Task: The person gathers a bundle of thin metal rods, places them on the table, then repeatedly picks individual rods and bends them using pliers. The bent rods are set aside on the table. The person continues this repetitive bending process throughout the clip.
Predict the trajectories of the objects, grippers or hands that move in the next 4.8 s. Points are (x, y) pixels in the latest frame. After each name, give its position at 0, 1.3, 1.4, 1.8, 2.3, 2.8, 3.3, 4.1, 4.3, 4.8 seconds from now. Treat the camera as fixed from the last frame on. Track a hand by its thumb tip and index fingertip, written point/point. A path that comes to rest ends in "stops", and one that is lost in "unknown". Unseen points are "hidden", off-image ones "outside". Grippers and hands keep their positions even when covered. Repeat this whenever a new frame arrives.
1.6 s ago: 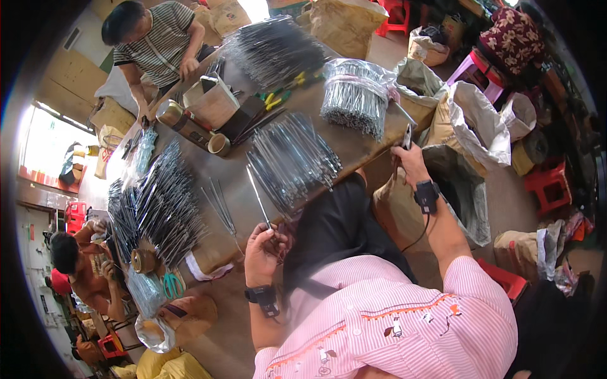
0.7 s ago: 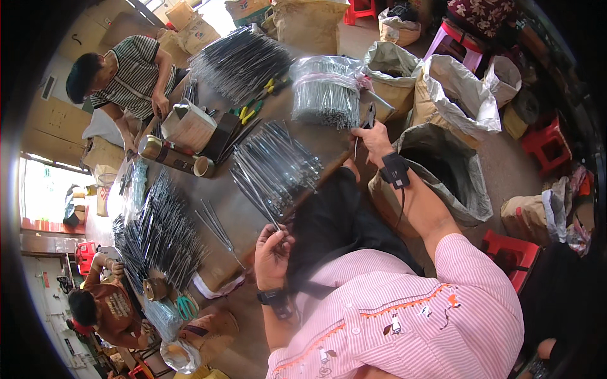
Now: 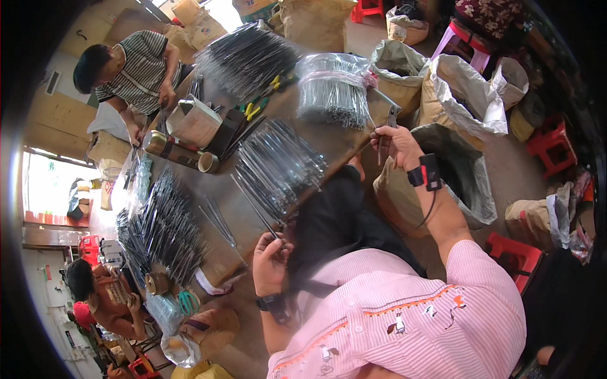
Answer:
pliers with brown handles: (391, 126) (329, 222) (326, 218) (335, 216) (333, 215) (369, 173) (365, 181) (359, 189) (361, 188) (355, 193)
flat metal rib: (255, 208) (278, 198) (276, 194) (269, 191) (283, 185) (295, 205) (292, 213) (316, 207) (318, 208) (304, 243)
thin metal wire rod: (371, 119) (313, 231) (314, 231) (317, 236) (325, 235) (337, 199) (332, 204) (342, 217) (342, 217) (339, 208)
left hand: (278, 241)/(276, 235) (288, 210)/(284, 206) (292, 211)/(287, 207) (283, 210)/(280, 207) (301, 212)/(297, 205) (315, 225)/(310, 218) (313, 229)/(310, 222) (340, 247)/(339, 230) (341, 248)/(341, 231) (331, 225)/(330, 224)
right hand: (377, 125)/(375, 127) (319, 238)/(319, 236) (318, 235)/(318, 233) (326, 224)/(325, 228) (325, 229)/(323, 226) (347, 184)/(348, 178) (338, 196)/(340, 193) (343, 203)/(340, 194) (344, 205)/(341, 197) (338, 211)/(338, 204)

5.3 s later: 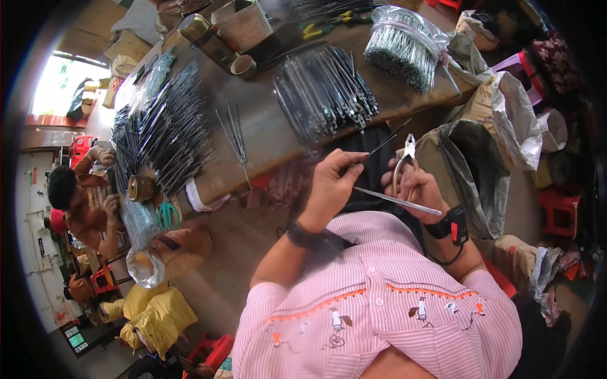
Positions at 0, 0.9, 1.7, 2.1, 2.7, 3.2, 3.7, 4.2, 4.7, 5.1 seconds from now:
pliers with brown handles: (407, 157) (385, 165) (368, 156) (360, 152) (381, 154) (400, 144) (455, 117) (444, 82) (453, 90) (448, 97)
flat metal rib: (396, 201) (398, 190) (337, 148) (301, 135) (235, 130) hidden hidden hidden hidden hidden
thin metal wire rod: (382, 144) (377, 142) (351, 133) (305, 126) (234, 133) hidden hidden hidden hidden hidden
flat metal rib: hidden hidden hidden hidden hidden (281, 114) (277, 122) (288, 115) (276, 119) (289, 126)
left hand: (361, 166)/(365, 156) (358, 165)/(362, 154) (323, 182)/(314, 156) (294, 165)/(290, 152) (267, 149)/(251, 147) (290, 140)/(287, 138) (274, 145)/(273, 143) (286, 148)/(286, 140) (283, 164)/(282, 153) (297, 169)/(298, 157)
right hand: (408, 181)/(390, 163) (397, 181)/(392, 170) (375, 171)/(370, 161) (367, 172)/(359, 160) (384, 180)/(374, 173) (402, 169)/(391, 162) (457, 123)/(445, 114) (428, 87)/(432, 87) (448, 81)/(442, 81) (435, 96)/(433, 96)

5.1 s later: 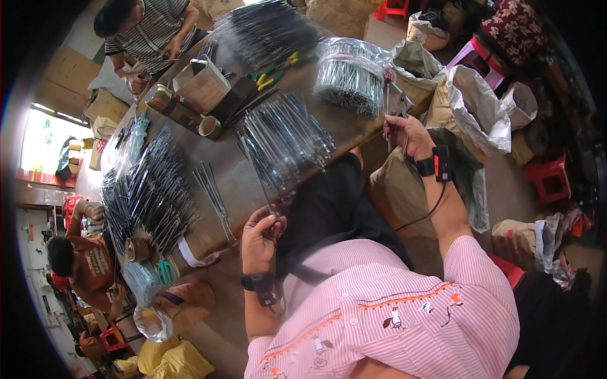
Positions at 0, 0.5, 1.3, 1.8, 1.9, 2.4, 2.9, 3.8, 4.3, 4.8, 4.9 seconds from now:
pliers with brown handles: (400, 114) (362, 150) (354, 160) (351, 160) (352, 161) (369, 180) (353, 192) (333, 187) (351, 180) (346, 181) (364, 172)
flat metal rib: (257, 178) (300, 184) (309, 182) (315, 191) (317, 211) (344, 251) (354, 251) (294, 183) (212, 187) hidden hidden
thin metal wire rod: (387, 109) (334, 178) (334, 185) (333, 185) (336, 182) (335, 178) (342, 172) (300, 168) (212, 190) hidden hidden
left hand: (271, 216)/(270, 205) (316, 207)/(313, 199) (329, 221)/(327, 208) (317, 199)/(324, 197) (319, 196)/(323, 200) (326, 199)/(330, 190) (324, 196)/(327, 187) (288, 208)/(286, 197) (220, 206)/(212, 208) (253, 169)/(248, 168) (245, 174)/(245, 173)
right hand: (387, 116)/(386, 117) (341, 166)/(343, 158) (338, 173)/(334, 164) (334, 177)/(334, 171) (333, 179)/(334, 174) (373, 187)/(357, 184) (365, 208)/(351, 189) (343, 205)/(338, 195) (357, 199)/(344, 192) (356, 205)/(345, 201) (369, 195)/(360, 192)

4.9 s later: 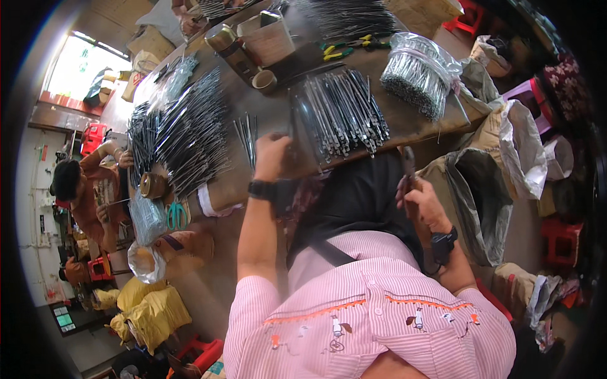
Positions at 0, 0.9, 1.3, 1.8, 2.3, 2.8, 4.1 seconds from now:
pliers with brown handles: (409, 171) (449, 127) (461, 130) (445, 145) (404, 168) (424, 158) (361, 157)
flat metal rib: (291, 121) (301, 135) (290, 144) (329, 155) (354, 167) (351, 174) (299, 176)
thin metal wire rod: hidden hidden (450, 114) (435, 129) (399, 163) (381, 179) (340, 163)
left hand: (289, 138)/(289, 137) (303, 164)/(301, 158) (296, 179)/(293, 172) (343, 196)/(341, 186) (369, 191)/(365, 182) (362, 202)/(362, 186) (336, 181)/(336, 182)
right hand: (408, 194)/(400, 188) (434, 132)/(438, 131) (457, 122)/(454, 124) (433, 143)/(430, 140) (379, 177)/(383, 171) (402, 158)/(401, 147) (353, 172)/(358, 168)

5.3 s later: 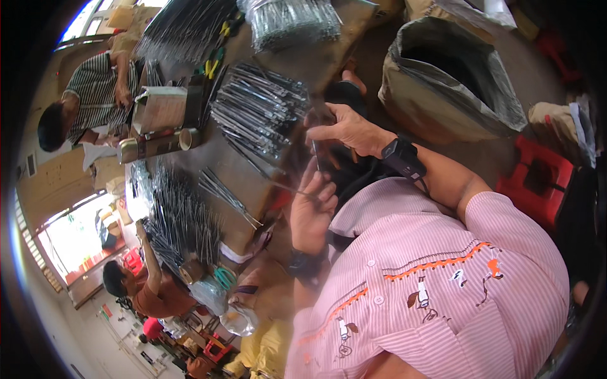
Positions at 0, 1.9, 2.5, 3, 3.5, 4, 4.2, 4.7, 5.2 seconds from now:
pliers with brown handles: (316, 119) (350, 140) (351, 138) (338, 137) (353, 115) (375, 21) (352, 5) (365, 14) (363, 35)
flat metal rib: (282, 185) (370, 160) (308, 163) (221, 189) hidden hidden hidden hidden hidden
thin metal wire rod: (316, 156) (323, 127) (305, 147) (222, 193) hidden hidden hidden hidden hidden
flat metal rib: hidden hidden hidden hidden (247, 154) (235, 170) (240, 162) (243, 192) (257, 169)
thin metal wire rod: hidden hidden hidden hidden hidden hidden hidden (340, 13) (349, 39)
left hand: (315, 176)/(315, 155) (319, 165)/(317, 151) (313, 172)/(299, 162) (236, 199)/(233, 201) (264, 167)/(255, 165) (249, 188)/(249, 179) (250, 181)/(252, 172) (256, 205)/(254, 197) (277, 191)/(275, 179)
right hand: (311, 136)/(308, 126) (370, 147)/(355, 140) (361, 148)/(350, 140) (355, 154)/(338, 147) (369, 134)/(359, 134) (367, 36)/(363, 34) (346, 22)/(348, 18) (352, 19)/(352, 23) (352, 40)/(348, 45)

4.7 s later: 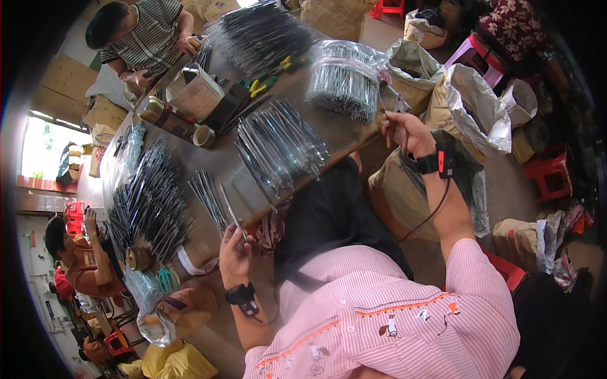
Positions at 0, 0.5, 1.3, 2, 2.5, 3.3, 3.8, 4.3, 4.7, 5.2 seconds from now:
pliers with brown handles: (398, 112) (391, 129) (340, 183) (362, 168) (354, 171) (364, 192) (347, 198) (343, 198) (328, 198) (347, 190)
flat metal rib: (231, 210) (256, 196) (296, 196) (306, 193) (315, 184) (360, 215) (362, 216) (357, 208) (294, 195) (210, 195)
thin metal wire rod: (381, 102) (380, 127) (336, 179) (332, 201) (333, 206) (336, 183) (338, 179) (329, 186) (297, 189) (209, 198)
left hand: (239, 227)/(238, 220) (265, 223)/(266, 213) (312, 213)/(306, 205) (325, 229)/(325, 215) (330, 225)/(331, 213) (322, 208)/(326, 196) (319, 209)/(323, 197) (318, 210)/(320, 200) (288, 216)/(283, 207) (217, 214)/(207, 215)
right hand: (387, 111)/(386, 114) (381, 129)/(376, 131) (320, 199)/(322, 190) (344, 176)/(341, 167) (336, 185)/(336, 174) (365, 203)/(350, 198) (362, 214)/(351, 202) (358, 213)/(353, 206) (339, 213)/(333, 203) (353, 208)/(342, 202)

